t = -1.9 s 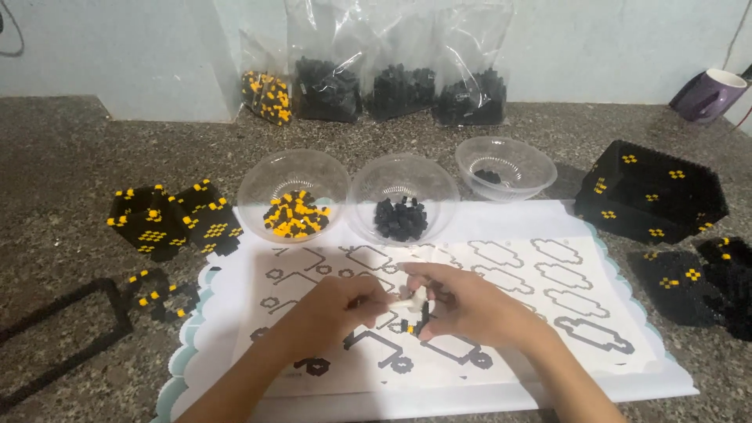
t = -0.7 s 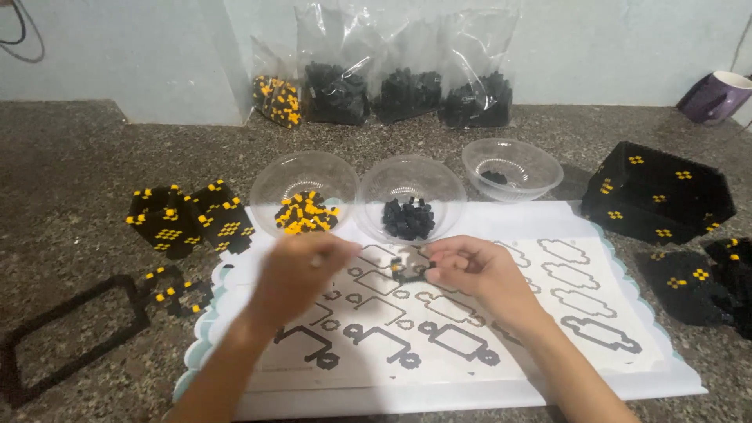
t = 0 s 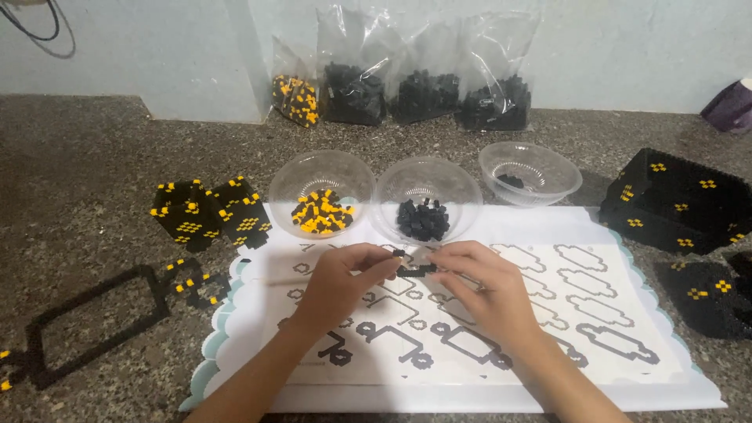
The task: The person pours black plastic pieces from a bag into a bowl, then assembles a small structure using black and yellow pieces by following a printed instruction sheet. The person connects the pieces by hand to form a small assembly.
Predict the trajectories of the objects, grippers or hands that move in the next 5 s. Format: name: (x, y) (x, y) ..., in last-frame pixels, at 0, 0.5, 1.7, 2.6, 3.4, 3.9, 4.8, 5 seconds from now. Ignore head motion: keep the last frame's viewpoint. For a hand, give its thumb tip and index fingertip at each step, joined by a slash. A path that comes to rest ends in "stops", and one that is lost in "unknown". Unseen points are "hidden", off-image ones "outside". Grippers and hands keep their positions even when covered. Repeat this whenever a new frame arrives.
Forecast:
small black and yellow brick assembly: (412, 268) (415, 263) (417, 263) (412, 265) (410, 265) (410, 263) (399, 249) (398, 250)
left hand: (397, 262)/(398, 257) (393, 268)/(401, 234) (389, 259)/(394, 238) (396, 258)/(397, 243) (394, 261)/(398, 243) (390, 255)/(392, 246) (379, 247)/(382, 240) (379, 248)/(382, 240)

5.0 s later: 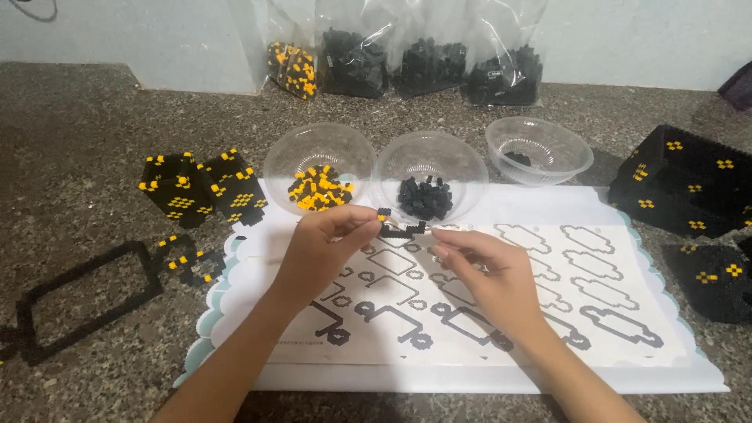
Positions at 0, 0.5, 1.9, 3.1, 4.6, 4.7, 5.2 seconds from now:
small black and yellow brick assembly: (398, 229) (397, 231) (389, 221) (404, 236) (407, 242) stops
left hand: (378, 227)/(382, 218) (376, 226)/(382, 217) (370, 221)/(374, 219) (392, 237)/(391, 228) (396, 241)/(398, 235) stops

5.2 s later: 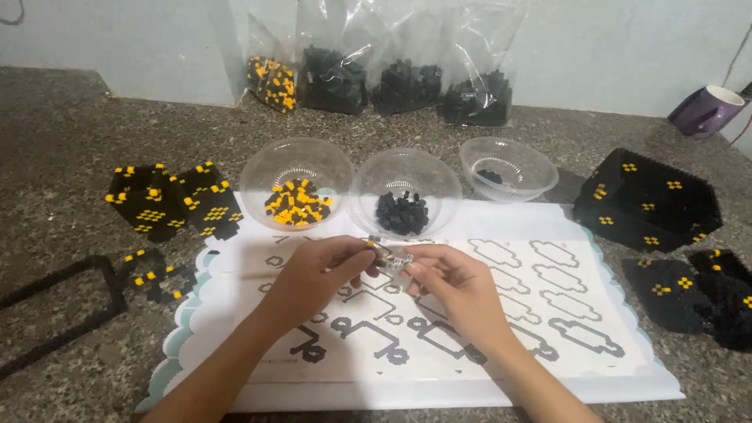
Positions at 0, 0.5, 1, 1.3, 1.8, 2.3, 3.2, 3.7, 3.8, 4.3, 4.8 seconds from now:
left hand: (375, 255)/(377, 253) (376, 258)/(374, 252) (374, 258)/(374, 252) (375, 257)/(374, 250) (366, 253)/(367, 245) (366, 256)/(368, 250) (362, 252)/(364, 259) (362, 256)/(366, 256) (362, 256)/(368, 255) (370, 264)/(381, 252) (375, 275)/(382, 254)
right hand: (411, 271)/(404, 251) (417, 264)/(407, 257) (419, 262)/(407, 259) (419, 261)/(407, 260) (423, 259)/(410, 258) (421, 259)/(408, 264) (420, 260)/(408, 272) (420, 260)/(408, 269) (419, 260)/(407, 270) (401, 278)/(395, 265) (406, 283)/(399, 257)

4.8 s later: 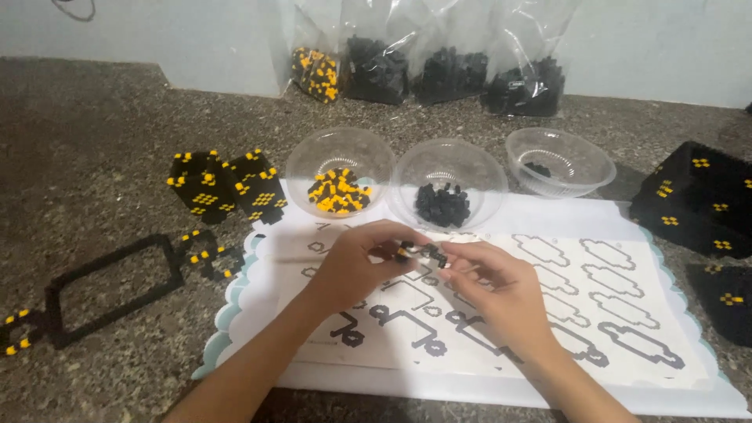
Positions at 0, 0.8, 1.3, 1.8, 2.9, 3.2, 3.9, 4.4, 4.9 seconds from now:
small black and yellow brick assembly: (423, 253) (411, 232) (409, 241) (369, 203) (366, 205) (373, 213) (384, 213) (384, 206) (388, 219)
small black brick: hidden hidden hidden hidden hidden hidden (445, 179) (439, 245) (448, 233)
left hand: (418, 264)/(427, 243) (408, 231)/(395, 255) (405, 233)/(388, 253) (351, 182)/(363, 212) (356, 183)/(365, 213) (369, 192)/(373, 218) (393, 226)/(387, 225) (386, 207)/(385, 228) (412, 232)/(408, 215)
right hand: (449, 274)/(443, 248) (444, 278)/(445, 239) (438, 281)/(437, 240) (467, 245)/(467, 232) (457, 202)/(448, 191) (457, 207)/(447, 194) (455, 173)/(456, 194) (448, 249)/(429, 250) (457, 236)/(440, 231)

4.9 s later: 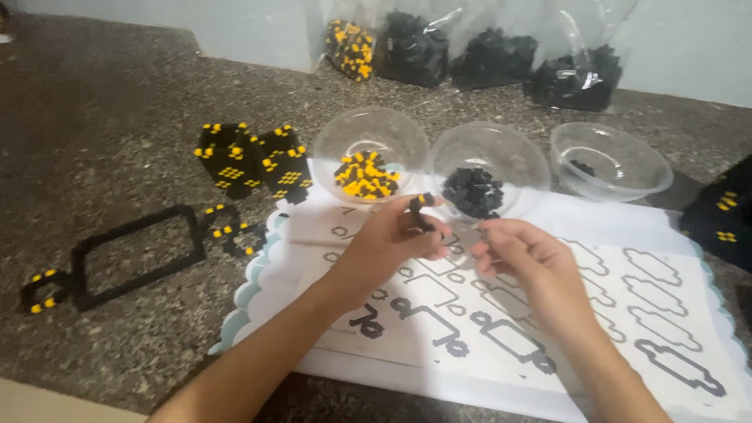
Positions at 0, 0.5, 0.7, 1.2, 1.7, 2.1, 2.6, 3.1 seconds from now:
small black and yellow brick assembly: (421, 213) (437, 220) (439, 225) (439, 221) (418, 197) (416, 196) (423, 203) (436, 218)
small black brick: (483, 233) (473, 240) (468, 248) (474, 244) (479, 241) (479, 240) (476, 244) (462, 247)
left hand: (448, 229)/(441, 210) (457, 257)/(446, 203) (455, 259)/(450, 206) (444, 234)/(444, 207) (421, 206)/(414, 187) (422, 205)/(413, 190) (429, 212)/(424, 203) (451, 242)/(445, 213)
right hand: (494, 237)/(474, 230) (480, 249)/(465, 239) (476, 250)/(460, 244) (482, 247)/(468, 237) (487, 250)/(473, 233) (489, 247)/(473, 233) (486, 249)/(472, 235) (477, 257)/(464, 244)

